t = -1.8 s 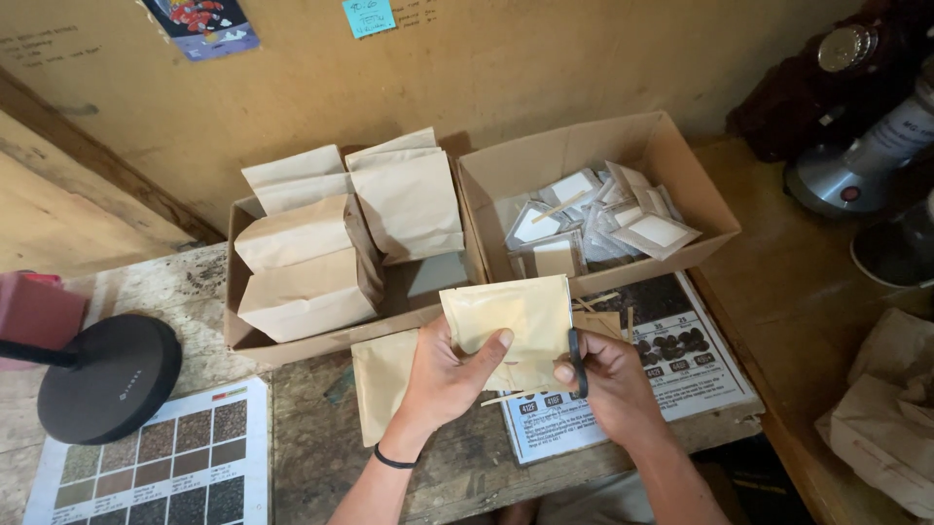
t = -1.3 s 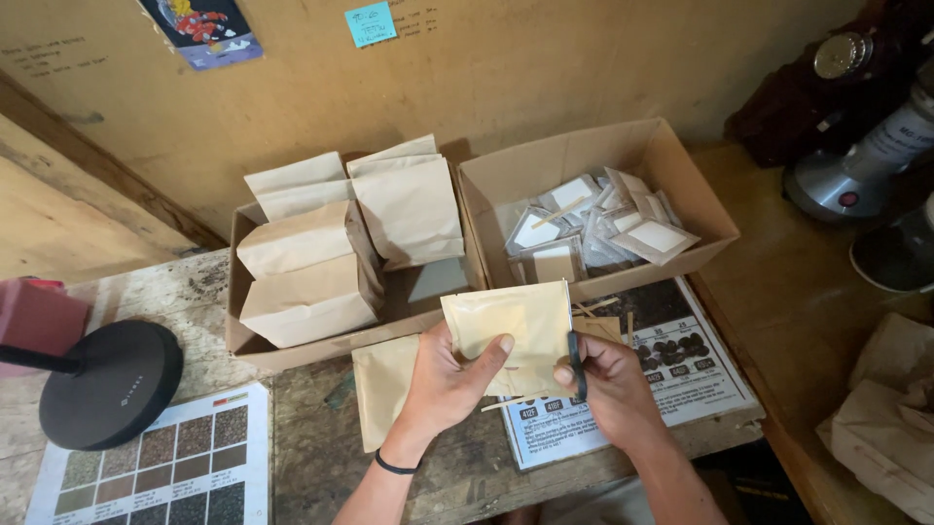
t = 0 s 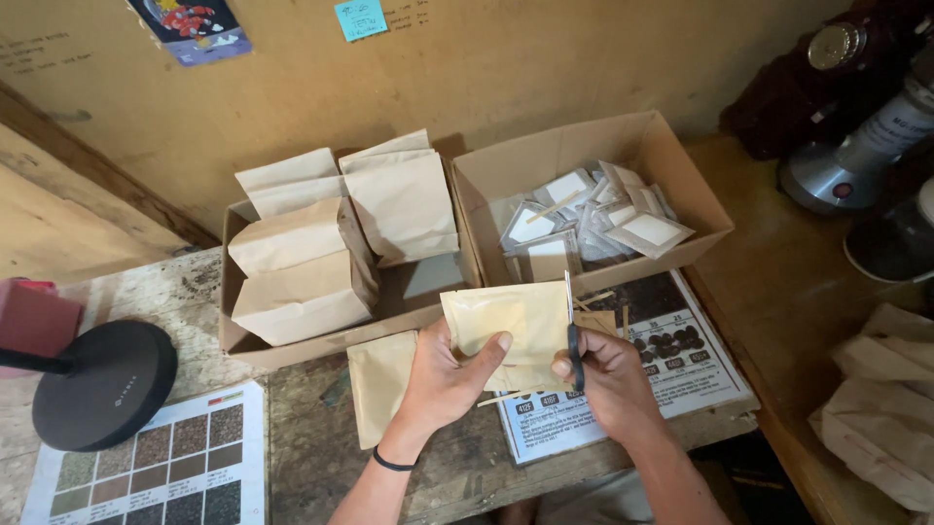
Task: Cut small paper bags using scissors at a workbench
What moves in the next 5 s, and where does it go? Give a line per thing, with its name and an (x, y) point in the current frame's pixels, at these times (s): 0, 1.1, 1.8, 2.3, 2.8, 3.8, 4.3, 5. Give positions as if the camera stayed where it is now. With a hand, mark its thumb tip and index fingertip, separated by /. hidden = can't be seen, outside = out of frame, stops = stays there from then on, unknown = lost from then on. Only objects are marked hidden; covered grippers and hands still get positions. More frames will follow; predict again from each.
green-handled scissors: (574, 344) (504, 379) (506, 373) (508, 371) (509, 371) (514, 385) (520, 386) (513, 376)
small tan paper pouch: (506, 335) (478, 302) (475, 295) (485, 304) (488, 305) (511, 327) (519, 335) (471, 315)
left hand: (506, 336)/(511, 313) (463, 310)/(471, 289) (463, 308)/(468, 286) (472, 313)/(483, 289) (475, 315)/(485, 288) (469, 310)/(498, 316) (472, 309)/(505, 324) (416, 290)/(456, 304)
right hand: (550, 364)/(554, 365) (532, 394)/(538, 391) (550, 347)/(536, 338) (544, 341)/(545, 303) (546, 342)/(552, 296) (561, 337)/(545, 313) (552, 342)/(540, 317) (604, 320)/(586, 299)

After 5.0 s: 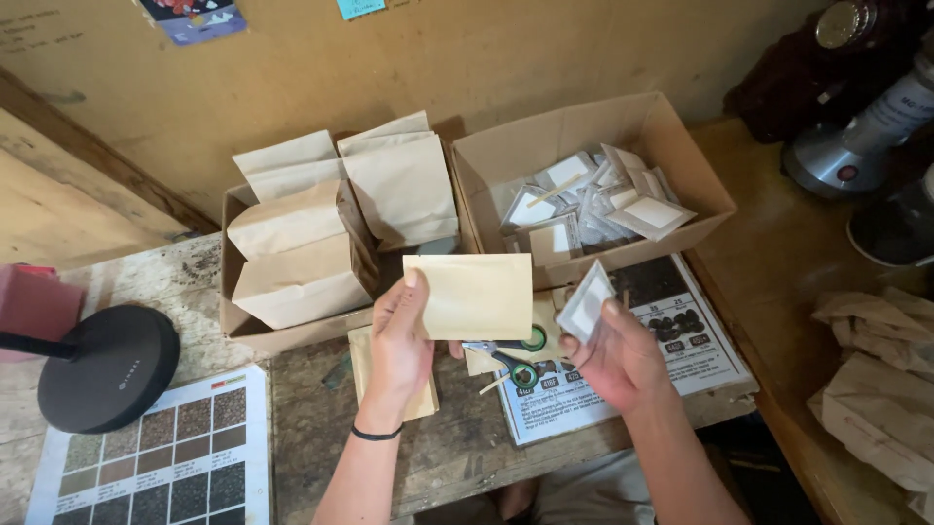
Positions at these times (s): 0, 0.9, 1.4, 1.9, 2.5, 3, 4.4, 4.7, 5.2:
green-handled scissors: (511, 357) (507, 373) (507, 373) (507, 373) (507, 373) (507, 373) (505, 360) (592, 331) (569, 329)
small tan paper pouch: (468, 296) (454, 288) (502, 326) (485, 344) (382, 388) (368, 384) (382, 371) stops
clear sachet with white label: (585, 303) (553, 176) stops
left hand: (414, 271)/(454, 285) (406, 267)/(439, 285) (472, 291)/(470, 303) (466, 294)/(474, 305) (358, 351)/(340, 353) (359, 354)/(337, 355) (452, 351)/(476, 324) (493, 371)/(482, 363) (494, 369)/(470, 325)
right hand: (603, 302)/(585, 281) (598, 261)/(637, 243) (527, 320)/(534, 337) (499, 329)/(507, 345) (416, 373)/(440, 360) (387, 385)/(395, 359) (516, 383)/(510, 333) (569, 329)/(581, 319) (540, 335)/(546, 327)

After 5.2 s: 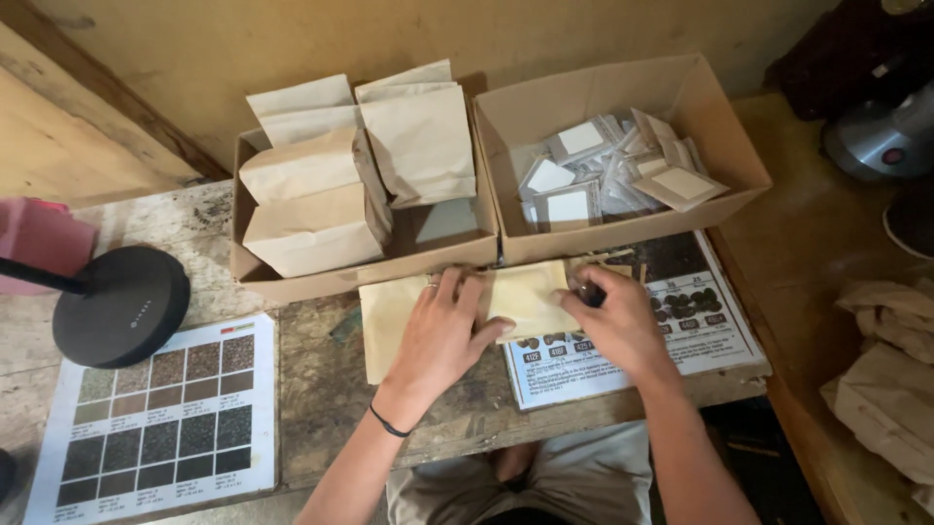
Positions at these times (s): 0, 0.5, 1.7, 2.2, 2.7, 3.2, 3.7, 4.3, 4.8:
green-handled scissors: (588, 293) (618, 300) hidden (643, 299) (643, 308) (632, 313) (624, 277) (614, 270) (613, 277)
small tan paper pouch: (522, 299) (550, 305) (534, 285) (569, 331) (547, 301) (538, 273) (525, 261) (522, 253) (518, 257)
left hand: (505, 331)/(484, 286) (527, 310)/(525, 299) (506, 286)/(499, 286) (523, 297)/(556, 307) (505, 303)/(498, 295) (531, 298)/(525, 280) (505, 281)/(503, 265) (501, 270)/(501, 254) (494, 265)/(492, 254)
right hand: (556, 300)/(562, 293) (563, 303)/(572, 294) (568, 298)/(579, 280) (601, 296)/(596, 297) (620, 280)/(607, 283) (606, 280)/(599, 291) (607, 311)/(645, 270) (587, 294)/(624, 261) (577, 307)/(591, 302)

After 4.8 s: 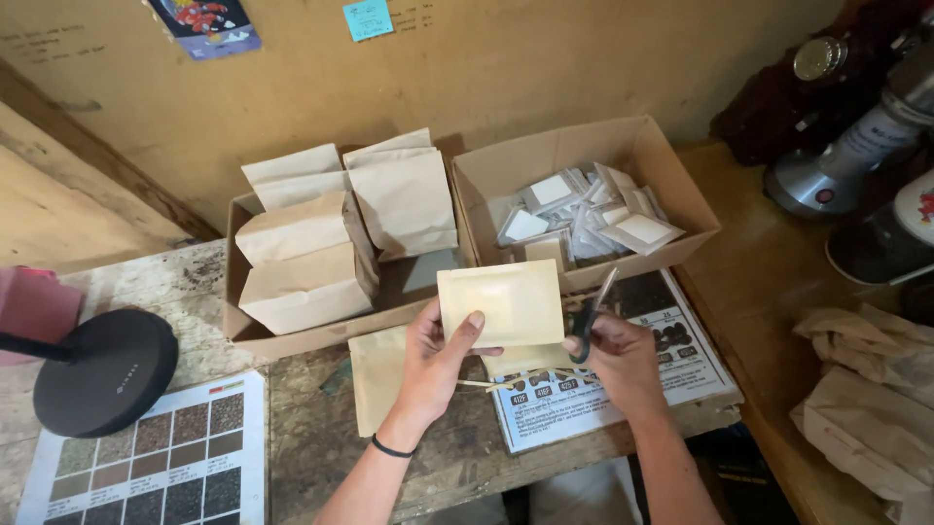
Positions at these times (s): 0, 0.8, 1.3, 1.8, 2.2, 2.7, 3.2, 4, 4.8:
green-handled scissors: (588, 318) (590, 332) (569, 345) (567, 344) (566, 342) stops
small tan paper pouch: (501, 305) (495, 268) (496, 270) (499, 270) (496, 270) stops
left hand: (480, 313)/(477, 302) (475, 286)/(475, 266) (474, 288)/(472, 272) (495, 296)/(473, 274) (494, 293)/(472, 274) (495, 296)/(474, 269) (495, 294)/(476, 267) (492, 286)/(471, 269) (491, 286)/(470, 267)
right hand: (558, 347)/(571, 342) (565, 354)/(562, 332) (559, 372)/(547, 355) (555, 372)/(550, 357) (556, 370)/(544, 351) (553, 368)/(544, 353) (550, 367)/(551, 356) (548, 365)/(550, 360) (543, 363)/(553, 368)

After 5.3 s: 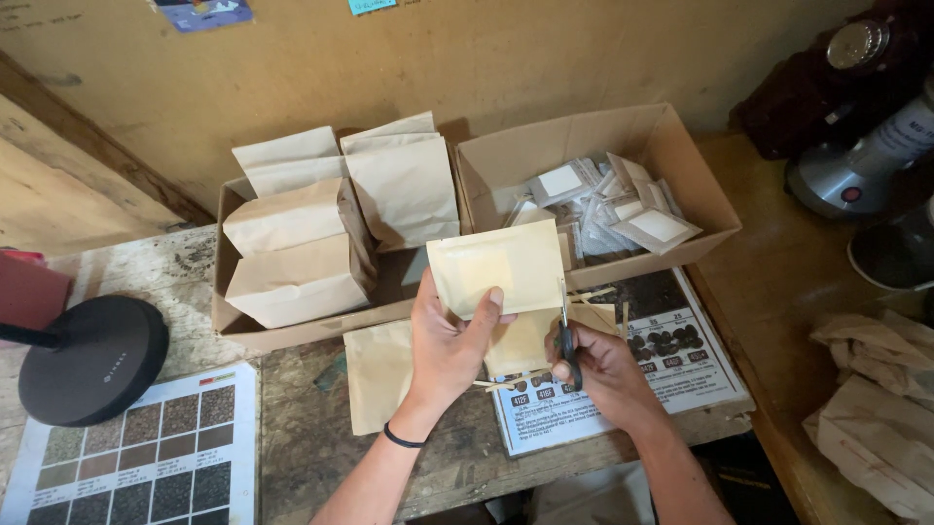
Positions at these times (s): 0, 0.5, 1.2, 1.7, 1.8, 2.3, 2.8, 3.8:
small tan paper pouch: (496, 270) (498, 273) (499, 275) (498, 277) (500, 279) (498, 278) (502, 281) (504, 287)
left hand: (497, 286)/(477, 264) (498, 291)/(478, 267) (499, 297)/(480, 263) (498, 299)/(481, 263) (499, 302)/(482, 265) (499, 300)/(480, 263) (500, 303)/(481, 267) (504, 309)/(489, 268)

